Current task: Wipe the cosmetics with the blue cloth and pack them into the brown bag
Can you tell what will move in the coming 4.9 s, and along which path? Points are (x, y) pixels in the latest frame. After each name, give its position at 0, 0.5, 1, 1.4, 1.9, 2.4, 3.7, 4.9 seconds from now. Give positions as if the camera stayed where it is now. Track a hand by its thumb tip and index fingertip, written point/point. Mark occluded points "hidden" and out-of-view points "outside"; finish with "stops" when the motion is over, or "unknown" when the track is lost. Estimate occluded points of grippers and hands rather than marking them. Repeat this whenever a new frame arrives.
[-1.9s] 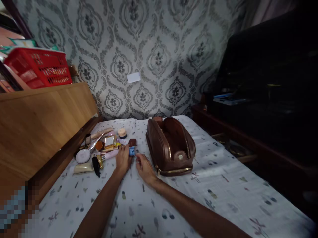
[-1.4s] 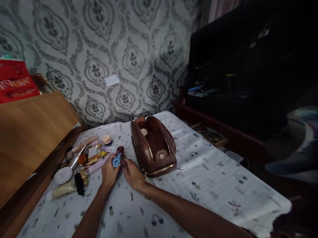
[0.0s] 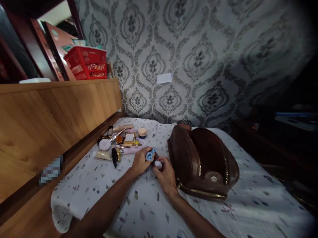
blue cloth: (151, 155) (152, 158) (146, 157) (140, 152) (151, 156) (152, 151) (142, 160) (151, 170)
dark brown bottle with white cap: (157, 161) (159, 165) (155, 163) (153, 163) (153, 167) (152, 164) (152, 164) (159, 166)
left hand: (154, 155)/(154, 155) (157, 157)/(160, 153) (152, 153)/(148, 154) (144, 144)/(143, 145) (155, 155)/(153, 159) (152, 150)/(151, 155) (144, 159)/(147, 156) (149, 170)/(154, 161)

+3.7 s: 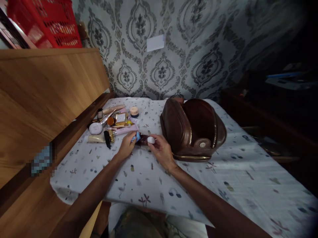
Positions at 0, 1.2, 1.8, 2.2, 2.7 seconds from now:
blue cloth: (136, 138) (145, 145) (141, 142) (136, 144) (147, 147)
dark brown bottle with white cap: (146, 140) (151, 141) (147, 143) (145, 147) (166, 152)
left hand: (137, 136)/(141, 134) (143, 145)/(147, 137) (138, 140)/(140, 138) (141, 142)/(143, 144) (153, 144)/(154, 139)
right hand: (149, 142)/(148, 136) (149, 140)/(151, 140) (149, 138)/(152, 140) (149, 141)/(147, 135) (165, 143)/(159, 139)

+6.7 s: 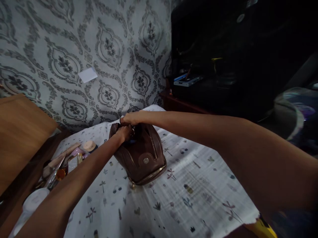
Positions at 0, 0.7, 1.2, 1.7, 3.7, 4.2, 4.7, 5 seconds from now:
blue cloth: hidden hidden hidden hidden (134, 143) (133, 140) (132, 136) (111, 154)
right hand: (131, 124)/(128, 127) (131, 124)/(128, 126) (131, 125)/(127, 126) (131, 125)/(127, 127) (132, 125)/(129, 126) (134, 124)/(132, 126) (130, 116)/(126, 116) (115, 158)/(107, 137)

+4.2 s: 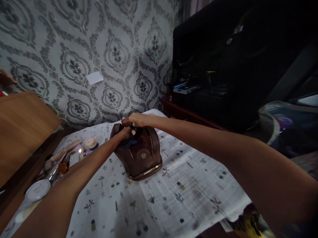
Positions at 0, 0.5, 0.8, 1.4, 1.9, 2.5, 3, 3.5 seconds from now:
blue cloth: (133, 139) (132, 135) (115, 146) (93, 191) (84, 190) (84, 186) (84, 185) (68, 168)
right hand: (135, 125)/(133, 126) (132, 116)/(129, 117) (120, 147)/(114, 131) (94, 188)/(96, 183) (94, 187)/(96, 182) (92, 191)/(97, 186) stops

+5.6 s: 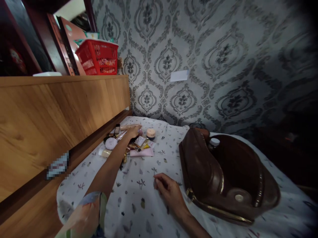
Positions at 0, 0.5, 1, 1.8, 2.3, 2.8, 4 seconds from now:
blue cloth: hidden hidden (132, 143) (157, 172) (148, 174) stops
red jar with gold lid: hidden hidden (138, 148) (163, 179) (157, 178) (161, 177) (160, 181)
right hand: (155, 178)/(152, 179) (156, 179)/(152, 180) (153, 182)/(152, 170) (154, 184)/(156, 171) (152, 186)/(157, 165) (156, 184)/(158, 167) (156, 188)/(155, 172)

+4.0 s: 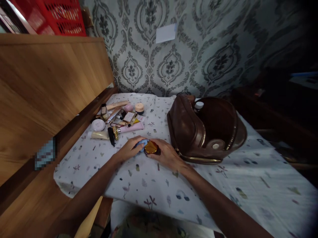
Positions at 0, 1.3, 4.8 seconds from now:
red jar with gold lid: (152, 148) (151, 143) (158, 139)
left hand: (146, 143)/(150, 142) (148, 143)/(150, 142) (156, 145)/(159, 137)
right hand: (149, 154)/(147, 142) (148, 148)/(153, 138) unknown

